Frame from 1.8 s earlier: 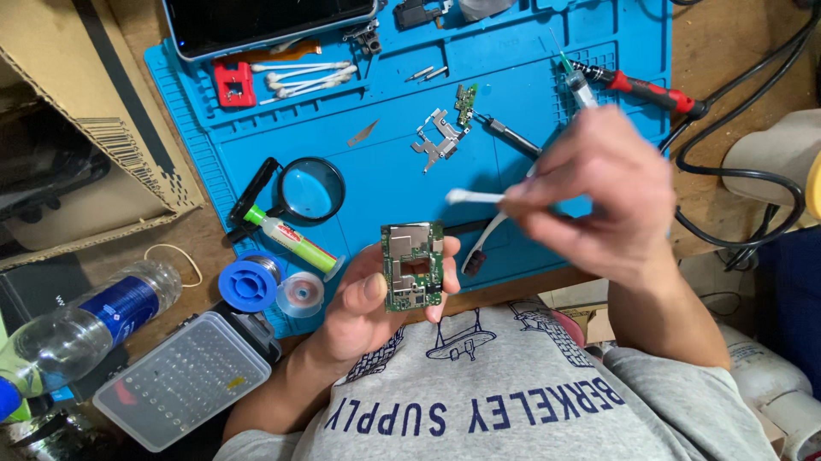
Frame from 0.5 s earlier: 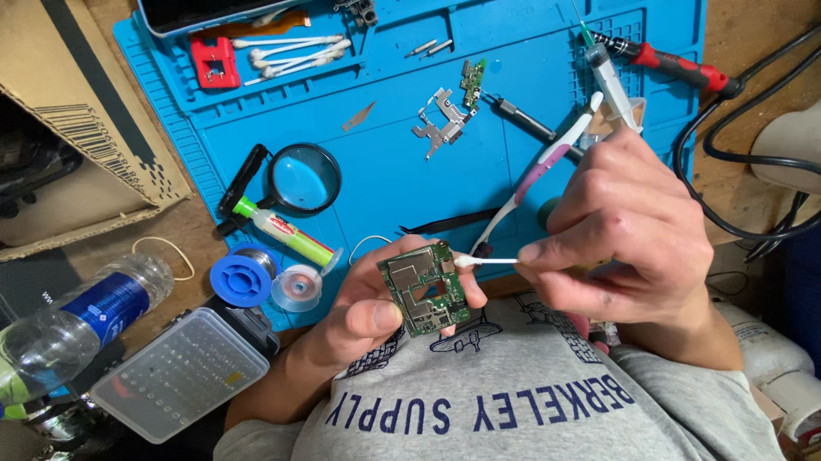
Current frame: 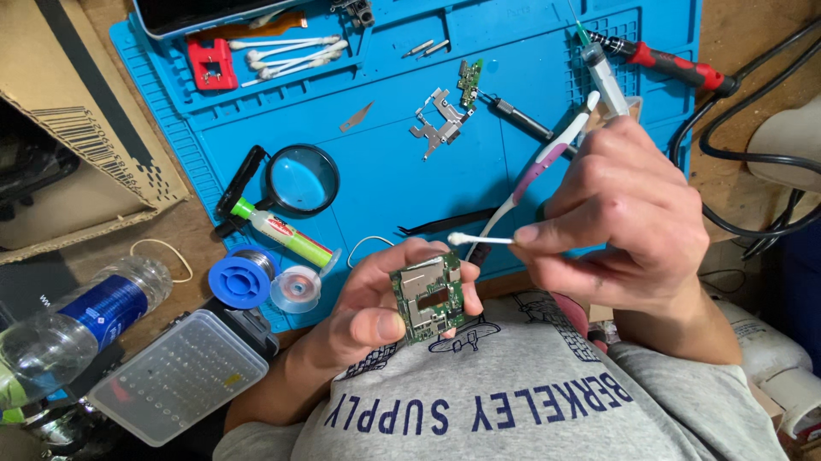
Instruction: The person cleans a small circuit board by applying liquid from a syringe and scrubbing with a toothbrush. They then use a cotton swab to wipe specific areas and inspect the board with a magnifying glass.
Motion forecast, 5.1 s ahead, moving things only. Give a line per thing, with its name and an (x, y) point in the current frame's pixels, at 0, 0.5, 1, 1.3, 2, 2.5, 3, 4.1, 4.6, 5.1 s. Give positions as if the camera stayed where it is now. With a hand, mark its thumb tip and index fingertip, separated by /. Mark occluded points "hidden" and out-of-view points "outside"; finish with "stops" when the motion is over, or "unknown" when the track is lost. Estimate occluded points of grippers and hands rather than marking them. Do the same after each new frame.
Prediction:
green circuit board with metal shields: (428, 297) (424, 295) (423, 296) (423, 296) (453, 301) (447, 300) (453, 298) (449, 371) (439, 311) (444, 307)
white cotton swab: (496, 241) (504, 232) (496, 272) (496, 260) (492, 138) stops
left hand: (400, 322)/(455, 261) (395, 319)/(444, 256) (397, 316)/(460, 269) (395, 315)/(449, 261) (437, 317)/(451, 261) (422, 299)/(460, 264) (427, 300)/(465, 264) (455, 414)/(461, 316) (452, 321)/(452, 263) (450, 323)/(454, 264)
right hand: (510, 234)/(527, 234) (518, 226)/(536, 227) (513, 270)/(531, 266) (512, 260)/(526, 255) (486, 299)/(476, 277) (480, 273)/(479, 278) (479, 264)/(490, 276) (521, 369)/(485, 335) (468, 260)/(475, 273) (483, 255)/(477, 270)

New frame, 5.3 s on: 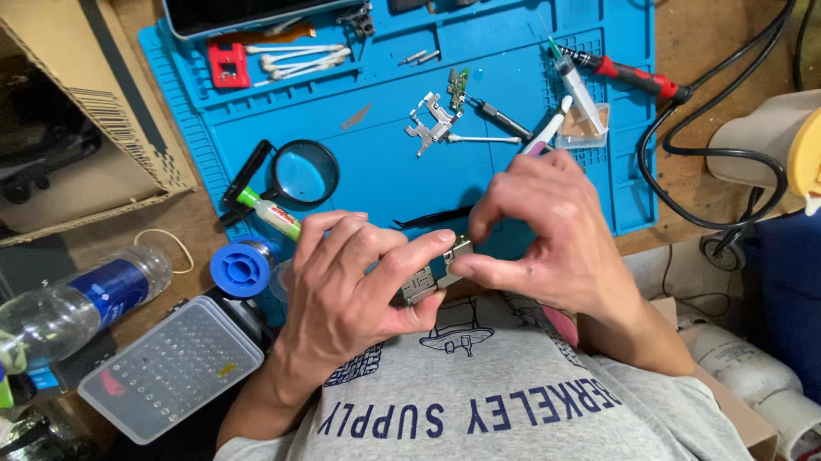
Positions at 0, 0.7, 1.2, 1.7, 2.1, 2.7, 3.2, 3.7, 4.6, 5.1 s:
green circuit board with metal shields: (434, 273) (437, 240) (398, 203) (397, 200) (397, 200) (397, 200) (395, 193) (393, 200) (406, 279) (383, 274)
left hand: (447, 289)/(445, 233) (432, 285)/(400, 208) (372, 330)/(362, 314) (388, 322)/(391, 300) (601, 173)/(518, 142) outside/(505, 442) (385, 354)/(423, 331) (399, 302)/(402, 270) (434, 305)/(398, 260) (417, 313)/(373, 249)
right hand: (448, 261)/(483, 242) (451, 256)/(466, 204) (414, 230)/(428, 163) (507, 256)/(520, 246) (418, 423)/(397, 350) (439, 314)/(464, 212) (413, 197)/(431, 151) (421, 210)/(437, 196) (451, 236)/(455, 216) (564, 139)/(585, 124)

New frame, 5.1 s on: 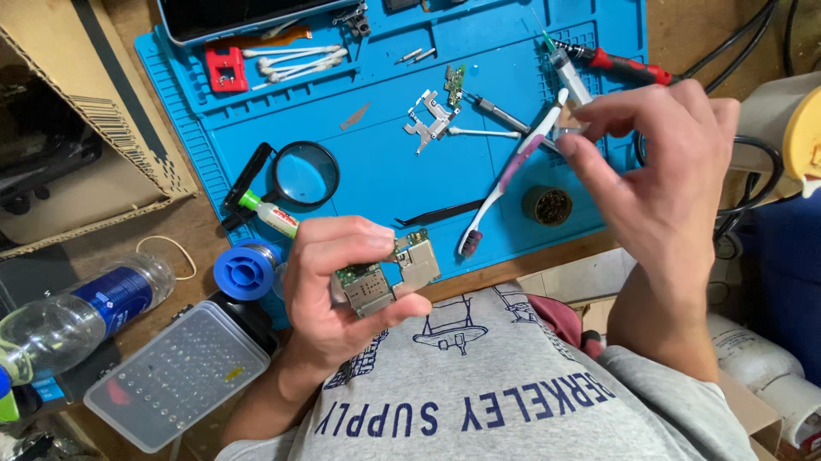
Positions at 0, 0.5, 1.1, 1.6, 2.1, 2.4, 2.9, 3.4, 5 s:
green circuit board with metal shields: (389, 273) (383, 275) (374, 287) (375, 287) (376, 278) (375, 274) (369, 270) (362, 272) (374, 282)
clear syringe with green needle hub: (571, 79) (571, 79) (575, 88) (596, 94) (585, 227) (559, 222) (547, 213) (531, 209) (547, 160)
left hand: (424, 310)/(378, 248) (409, 322)/(368, 227) (388, 341)/(360, 237) (398, 336)/(361, 252) (401, 326)/(365, 241) (403, 320)/(364, 238) (398, 315)/(360, 235) (390, 313)/(353, 236) (403, 328)/(368, 247)
right hand: (561, 134)/(582, 118) (566, 81)/(595, 65) (566, 104)/(605, 81) (593, 96)/(610, 98) (625, 239)/(638, 204) (589, 233)/(606, 197) (560, 221)/(592, 186) (541, 218)/(570, 184) (552, 177)/(586, 152)

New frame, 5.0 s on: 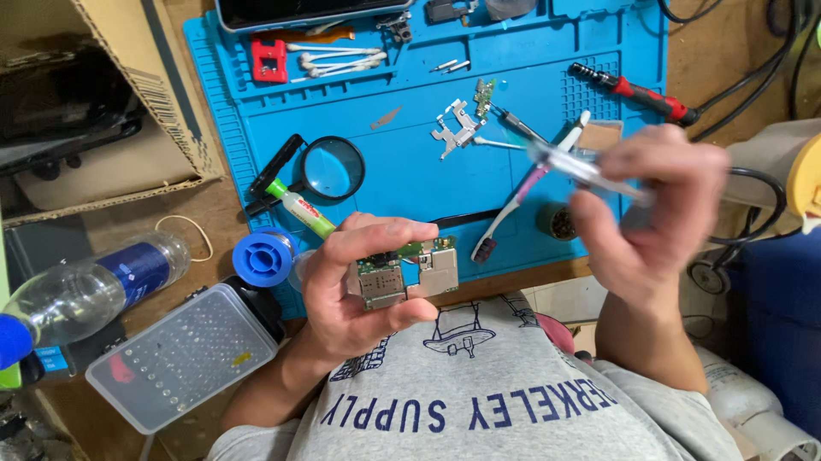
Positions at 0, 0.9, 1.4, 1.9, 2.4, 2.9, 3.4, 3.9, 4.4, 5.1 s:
clear syringe with green needle hub: (580, 172) (506, 204) stops
pink and white toothbrush: (530, 183) (530, 183) (530, 183) (530, 183) (513, 204) (596, 173) (608, 196) (602, 199) (546, 229) (543, 217)
left hand: (432, 319)/(405, 238) (430, 298)/(380, 218) (436, 297)/(387, 218) (437, 301)/(387, 223) (436, 308)/(399, 230) (425, 322)/(401, 237) (427, 315)/(401, 232) (419, 314)/(397, 232) (422, 314)/(399, 234) (423, 323)/(402, 246)

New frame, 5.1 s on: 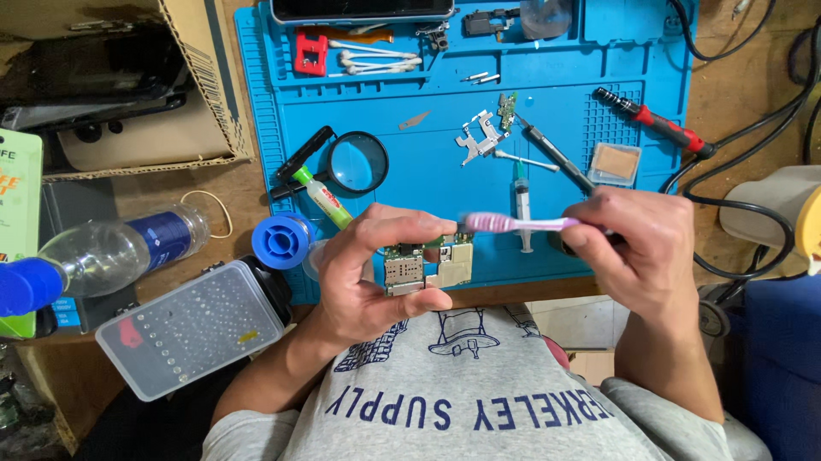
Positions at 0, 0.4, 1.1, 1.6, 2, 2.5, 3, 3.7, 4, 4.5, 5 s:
green circuit board with metal shields: (427, 264) (430, 261) (430, 269) (428, 272) (428, 272) (429, 273) (447, 278) (431, 280) (481, 185) (432, 191) (432, 191)
pink and white toothbrush: (562, 224) (572, 247) (563, 239) (559, 246) (563, 246) (560, 251) (601, 166) (563, 142) stops
left hand: (443, 306)/(430, 231) (447, 302)/(434, 229) (450, 306)/(437, 232) (448, 306)/(436, 233) (449, 306)/(437, 233) (450, 306)/(436, 233) (461, 324)/(452, 253) (445, 325)/(434, 261) (422, 327)/(399, 242) (409, 325)/(445, 324) (513, 348)/(505, 325)
right hand: (568, 223)/(567, 226) (565, 241)/(565, 240) (566, 237)/(565, 240) (568, 233)/(570, 239) (569, 241)/(568, 245) (564, 243)/(566, 246) (595, 166)/(608, 177) (446, 318)/(462, 244) (483, 229)/(524, 177) (479, 247)/(521, 236) (538, 216)/(567, 220)

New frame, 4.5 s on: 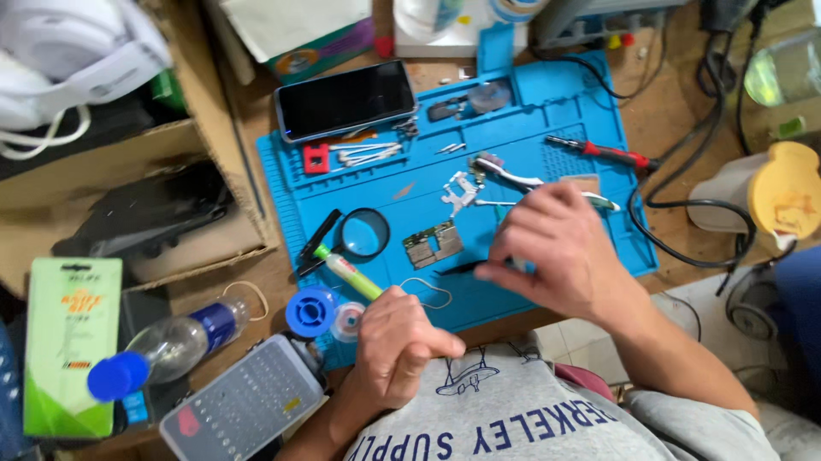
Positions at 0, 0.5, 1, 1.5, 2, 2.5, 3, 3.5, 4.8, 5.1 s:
green circuit board with metal shields: (432, 243) (432, 243) (432, 243) (432, 243) (432, 243) (432, 243) (432, 243) (432, 243) (516, 290) (502, 309)
smartphone in blue case: (345, 100) (345, 100) (345, 100) (329, 111) (296, 84) (300, 87) (313, 75) (313, 75) hidden hidden
left hand: (423, 348)/(456, 349) (519, 358)/(508, 340) (493, 378)/(482, 362) (478, 390)/(477, 372) (481, 385)/(477, 371) (481, 387)/(477, 372) (493, 380)/(484, 373) (521, 385)/(492, 355) (524, 331)/(491, 265) (527, 333)/(493, 263)
right hand: (470, 278)/(504, 263) (516, 245)/(542, 244) (380, 147)/(365, 70) (363, 145)/(341, 63) (332, 76)/(297, 43) (342, 109)/(300, 46) (628, 263)/(636, 262) (553, 284)/(570, 239) (544, 334)/(559, 262) (537, 356)/(548, 268)

